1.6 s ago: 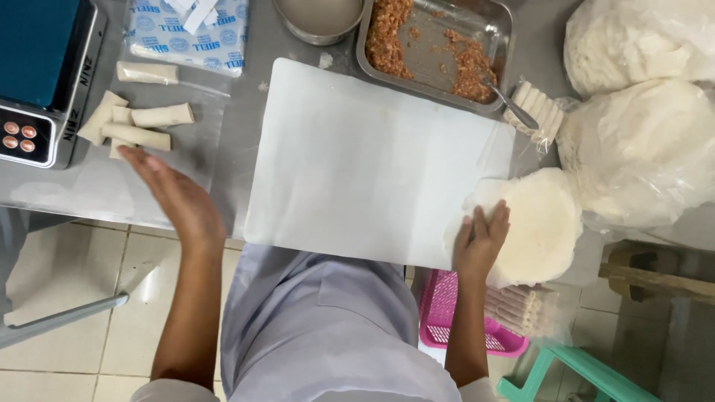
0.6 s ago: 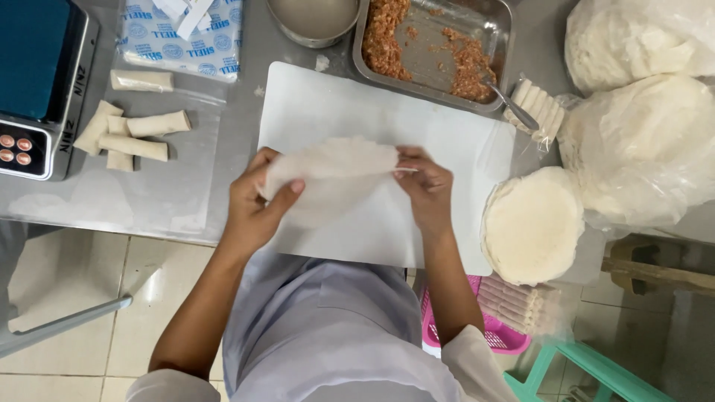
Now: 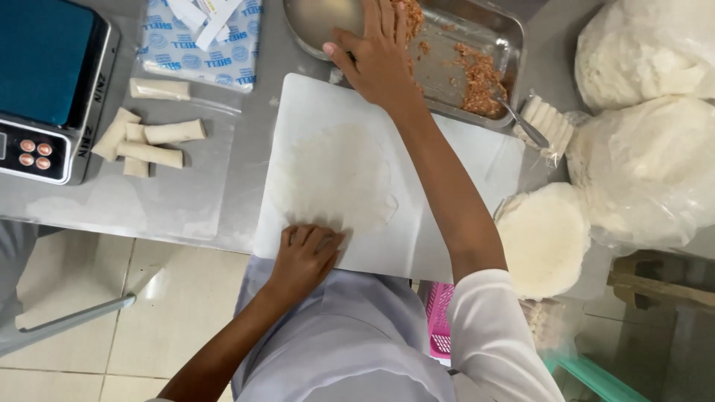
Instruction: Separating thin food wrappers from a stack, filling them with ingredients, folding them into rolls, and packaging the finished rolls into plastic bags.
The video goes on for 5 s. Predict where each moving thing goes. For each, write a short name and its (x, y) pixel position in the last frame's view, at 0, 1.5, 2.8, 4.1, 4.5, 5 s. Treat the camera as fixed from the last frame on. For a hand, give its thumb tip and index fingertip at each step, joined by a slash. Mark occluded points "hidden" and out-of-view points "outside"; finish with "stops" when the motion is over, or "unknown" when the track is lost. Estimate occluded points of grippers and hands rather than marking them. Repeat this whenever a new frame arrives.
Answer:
metal fork: (521, 119) (486, 81) (390, 207) (373, 210) (468, 100) (481, 103)
left hand: (335, 244)/(343, 236) (348, 205)/(315, 162) (328, 244)/(312, 208) (323, 246)/(310, 215) (301, 233)/(313, 243) (325, 209)/(327, 189)
right hand: (329, 47)/(330, 31) (503, 81)/(503, 90) (402, 207)/(414, 208) (391, 206)/(404, 209) (496, 119)/(489, 111) (335, 214)/(329, 184)

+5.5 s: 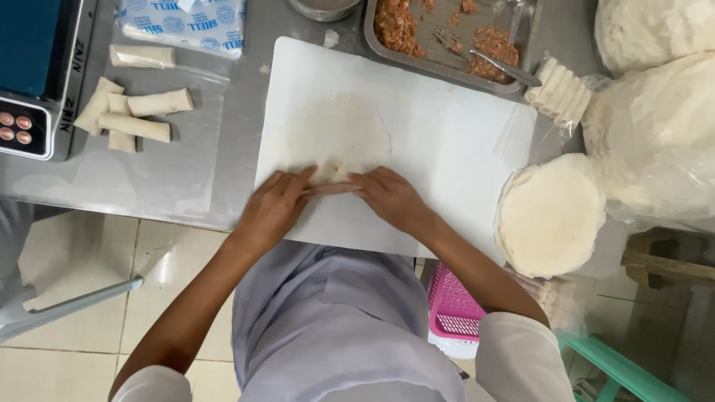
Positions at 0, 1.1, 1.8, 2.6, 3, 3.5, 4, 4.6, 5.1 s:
thin round wrapper, made into a spring roll: (333, 151) (334, 145) (325, 138) (332, 137) stops
left hand: (308, 192)/(313, 172) (307, 192)/(308, 169) (295, 180)/(302, 169) (334, 179)/(341, 164) (336, 180)/(343, 169) (339, 180)/(342, 164) (339, 182)/(344, 162) (341, 181)/(340, 163) (332, 181)/(336, 166)
right hand: (354, 189)/(348, 182) (381, 178)/(376, 176) (339, 171)/(332, 168) (354, 135)/(345, 103) (314, 19)/outside (337, 139)/(335, 93) (339, 143)/(339, 93) (325, 144)/(308, 102) (342, 179)/(338, 167)

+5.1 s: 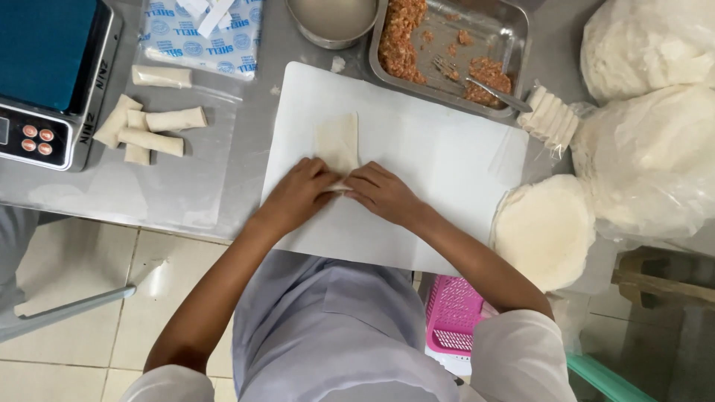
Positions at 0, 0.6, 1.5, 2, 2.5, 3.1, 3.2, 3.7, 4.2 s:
thin round wrapper, made into a spring roll: (337, 156) (338, 146) (337, 144) (335, 132) (332, 131) (299, 127) (269, 148) (180, 197) (236, 171)
pale spring roll: (175, 118) (175, 118) (175, 118) (175, 118) (175, 118) (175, 118) (175, 118) (186, 121) (249, 140)
left hand: (335, 195)/(339, 181) (335, 182)/(337, 171) (327, 157)/(330, 148) (322, 127)/(321, 128) (319, 126)/(322, 121) (299, 109)/(299, 105) (267, 115)/(271, 108) (135, 178)/(162, 172) (247, 145)/(249, 139)
right hand: (344, 193)/(341, 181) (344, 179)/(343, 176) (344, 155)/(340, 150) (346, 142)/(342, 139) (347, 130)/(337, 123) (315, 138)/(304, 121) (289, 141)/(276, 134) (196, 134)/(180, 110) (258, 156)/(252, 128)

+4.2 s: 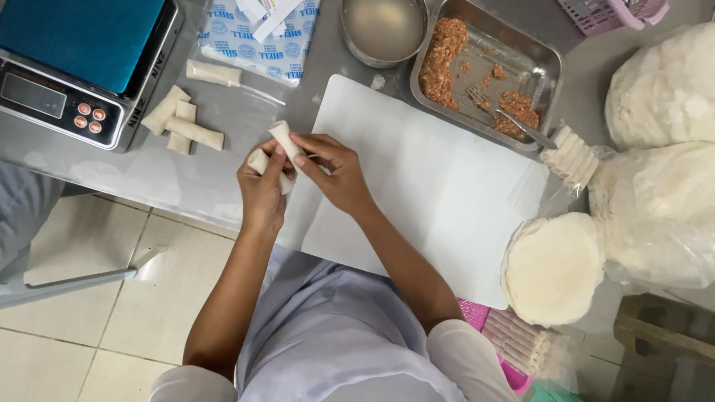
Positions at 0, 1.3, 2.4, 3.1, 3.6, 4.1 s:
thin round wrapper, made into a spring roll: (268, 171) (292, 182) (199, 195) (222, 192) (172, 235) (216, 195)
pale spring roll: (288, 143) (300, 169) (209, 182) (236, 180) (180, 223) (227, 186)
pale spring roll: (194, 133) (194, 133) (218, 156) (243, 164) (185, 210) (232, 173)
pale spring roll: (182, 123) (182, 123) (182, 123) (182, 123) (177, 134) (242, 159)
left hand: (282, 147)/(284, 142) (270, 152)/(296, 143) (181, 155)/(193, 145) (211, 151)/(229, 133) (174, 201)/(167, 184) (225, 161)/(216, 141)
right hand: (293, 159)/(292, 132) (308, 181)/(304, 155) (230, 157)/(218, 135) (255, 174)/(246, 149) (184, 131)/(164, 126) (243, 174)/(237, 146)

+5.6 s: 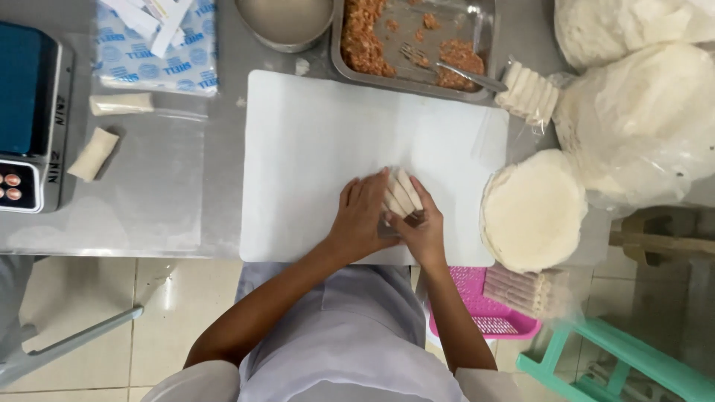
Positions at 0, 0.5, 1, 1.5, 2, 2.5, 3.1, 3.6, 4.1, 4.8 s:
clear plastic bag: hidden hidden hidden hidden hidden hidden (163, 172) (118, 81) (159, 86) (176, 111)
left hand: (408, 243)/(385, 170) (413, 217)/(406, 174) (411, 217)/(412, 179) (407, 221)/(407, 175) (411, 211)/(409, 173) (412, 212)/(413, 171) (203, 113)/(176, 92) (133, 53)/(65, 11) outside (273, 143)/(251, 138)
right hand: (388, 220)/(413, 185) (415, 199)/(416, 185) (407, 213)/(414, 191) (419, 205)/(416, 189) (433, 197)/(435, 184) (412, 197)/(415, 188) (430, 196)/(434, 181) (443, 181)/(448, 165) (416, 187)/(414, 174) (302, 197)/(350, 130)

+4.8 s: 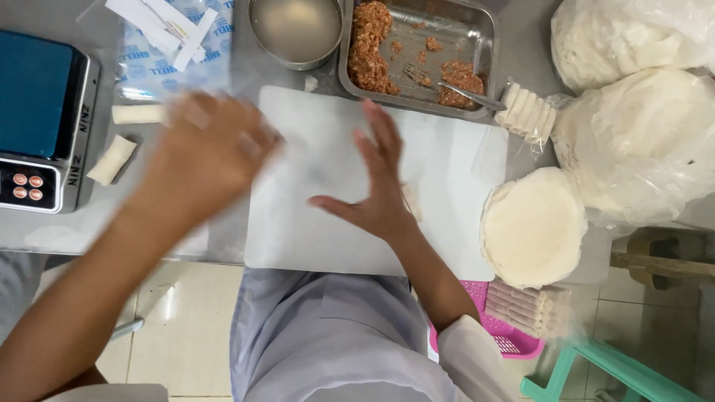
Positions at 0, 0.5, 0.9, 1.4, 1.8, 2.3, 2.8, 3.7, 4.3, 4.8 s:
clear plastic bag: (195, 112) (278, 169) (306, 177) (321, 172) (361, 198) (317, 207) (287, 191) (287, 191) (311, 185) (338, 173)
left hand: (283, 146)/(262, 141) (214, 129)/(148, 77) (330, 216)/(321, 205) (316, 206)/(323, 209) (389, 278)/(393, 281) (284, 171)/(285, 152) (408, 252)/(394, 187) (412, 253)/(410, 202) (356, 204)/(356, 203) (387, 235)/(394, 234)
right hand: (309, 199)/(356, 134) (334, 193)/(338, 201) (326, 203)/(324, 217) (318, 214)/(316, 220) (373, 157)/(339, 147) (341, 235)/(322, 214) (419, 209)/(420, 206) (387, 228)/(413, 193) (359, 258)/(386, 221) (361, 225)/(374, 194)

